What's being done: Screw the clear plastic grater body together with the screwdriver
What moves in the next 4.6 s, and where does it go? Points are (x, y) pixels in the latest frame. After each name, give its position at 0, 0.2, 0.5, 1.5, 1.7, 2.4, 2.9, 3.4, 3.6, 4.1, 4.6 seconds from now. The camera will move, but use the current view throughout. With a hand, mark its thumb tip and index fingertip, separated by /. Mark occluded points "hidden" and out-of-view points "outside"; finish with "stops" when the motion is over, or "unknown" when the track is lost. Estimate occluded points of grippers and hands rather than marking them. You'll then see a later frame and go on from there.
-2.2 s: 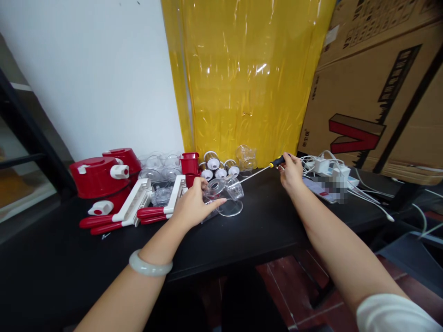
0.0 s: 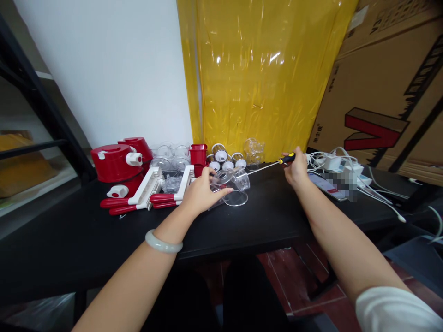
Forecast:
right hand: (300, 146)/(295, 152) (290, 147)/(292, 151) (298, 149)/(293, 152) (294, 147)/(292, 154) (296, 151)/(293, 153) (295, 151)/(294, 155) (302, 148)/(296, 153) (304, 146)/(296, 154) (302, 144)/(298, 154) (297, 150)/(295, 154) (298, 146)/(295, 153)

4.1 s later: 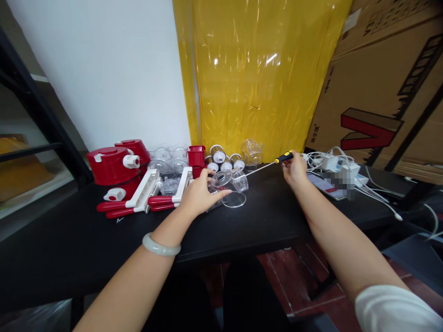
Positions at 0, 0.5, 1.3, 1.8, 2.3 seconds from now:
left hand: (229, 192)/(215, 175) (229, 192)/(214, 175) (226, 202)/(218, 174) (212, 204)/(196, 188) (208, 206)/(203, 202)

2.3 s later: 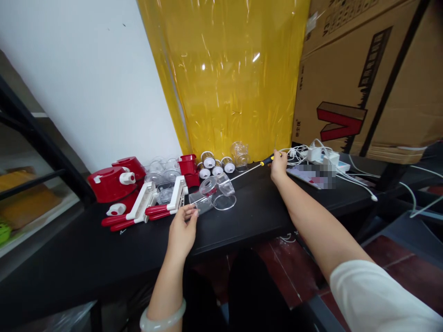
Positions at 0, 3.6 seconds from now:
clear plastic grater body: (214, 194) (214, 182)
left hand: (199, 210)/(195, 208) (195, 178)/(201, 184)

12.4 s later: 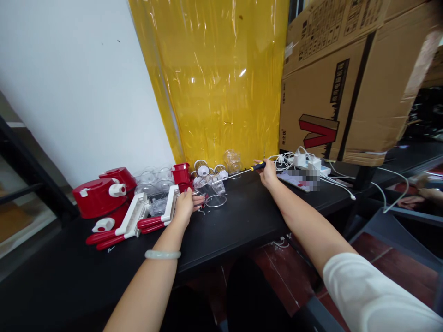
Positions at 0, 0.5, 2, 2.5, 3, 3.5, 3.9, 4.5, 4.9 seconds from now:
clear plastic grater body: (210, 190) (210, 190) (209, 190) (184, 174) (177, 151) (175, 145) (177, 142) (187, 133) (184, 135)
black and yellow screwdriver: (245, 172) hidden (245, 170) (231, 169) (220, 176) (219, 176) (214, 178) (209, 180) (209, 184)
left hand: (190, 188)/(196, 193) (190, 189)/(196, 192) (191, 187)/(195, 192) (162, 162)/(163, 171) (171, 134)/(160, 124) (162, 142)/(149, 136) (194, 159)/(179, 159) (198, 143)/(197, 144) (193, 145)/(194, 145)

